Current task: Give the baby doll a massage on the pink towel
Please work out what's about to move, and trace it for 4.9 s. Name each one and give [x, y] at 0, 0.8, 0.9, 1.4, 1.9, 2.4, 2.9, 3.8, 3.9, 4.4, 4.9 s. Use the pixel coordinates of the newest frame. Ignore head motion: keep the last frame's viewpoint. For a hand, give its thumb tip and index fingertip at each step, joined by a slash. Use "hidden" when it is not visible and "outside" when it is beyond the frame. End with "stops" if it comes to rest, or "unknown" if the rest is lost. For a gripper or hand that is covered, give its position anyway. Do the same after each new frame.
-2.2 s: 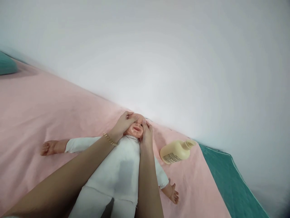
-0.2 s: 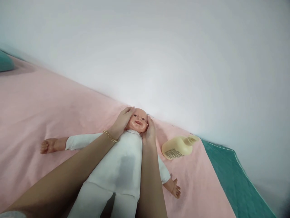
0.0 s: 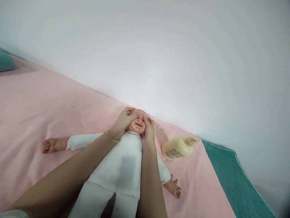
left hand: [141, 112]/[136, 108] [136, 110]/[137, 108] [135, 110]/[136, 107] [137, 110]/[138, 110] [136, 125]/[133, 118] [136, 126]/[132, 112] [135, 125]/[130, 111] [137, 130]/[132, 113] [137, 129]/[132, 113] [135, 123]/[131, 111] [134, 122]/[130, 111]
right hand: [145, 115]/[146, 116] [147, 117]/[146, 116] [147, 118]/[147, 116] [150, 116]/[146, 115] [141, 129]/[148, 120] [138, 128]/[149, 120] [141, 127]/[148, 120] [138, 128]/[148, 120] [138, 128]/[148, 119] [142, 126]/[148, 120] [149, 125]/[148, 119]

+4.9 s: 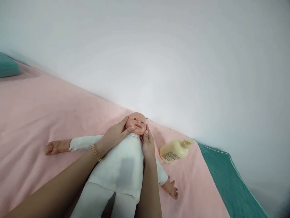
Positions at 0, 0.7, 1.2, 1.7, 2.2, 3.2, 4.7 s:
right hand: [147, 129]/[146, 123] [138, 130]/[146, 123] [144, 129]/[146, 123] [141, 129]/[146, 123] [140, 130]/[146, 123] stops

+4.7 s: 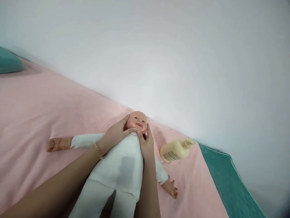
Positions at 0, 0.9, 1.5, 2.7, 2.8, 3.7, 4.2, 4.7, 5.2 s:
left hand: [137, 127]/[133, 115] [132, 123]/[130, 114] [137, 128]/[134, 116] [140, 126]/[135, 113] [151, 134]/[148, 123] [187, 133]/[185, 146] [191, 143]/[192, 155] unknown
right hand: [139, 129]/[148, 122] [148, 128]/[147, 122] [139, 130]/[148, 122] [167, 135]/[164, 124] [195, 147]/[190, 133] [199, 154]/[194, 143] [200, 153]/[197, 145] unknown

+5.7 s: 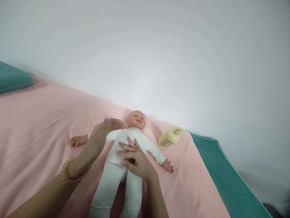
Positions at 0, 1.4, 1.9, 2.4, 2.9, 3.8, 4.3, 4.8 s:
left hand: [108, 116]/[123, 125] [123, 133]/[124, 126] [121, 133]/[120, 127] [136, 157]/[139, 155] [131, 140]/[133, 131] [120, 132]/[123, 127] [135, 151]/[139, 147] [137, 151]/[140, 140]
right hand: [122, 157]/[117, 149] [141, 147]/[142, 136] [127, 145]/[132, 132] [144, 142]/[146, 135] [145, 142]/[146, 135] [133, 143]/[137, 132] [144, 144]/[145, 136] [144, 144]/[146, 136]

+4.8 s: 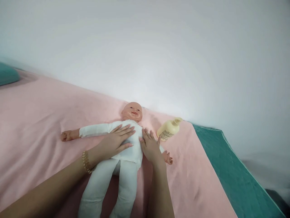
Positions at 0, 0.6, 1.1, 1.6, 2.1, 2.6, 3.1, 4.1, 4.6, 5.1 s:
left hand: [132, 143]/[137, 133] [116, 126]/[119, 120] stops
right hand: [141, 136]/[143, 128] [132, 143]/[130, 129] [118, 143]/[121, 128] [129, 135]/[138, 126] [154, 163]/[150, 148] unknown

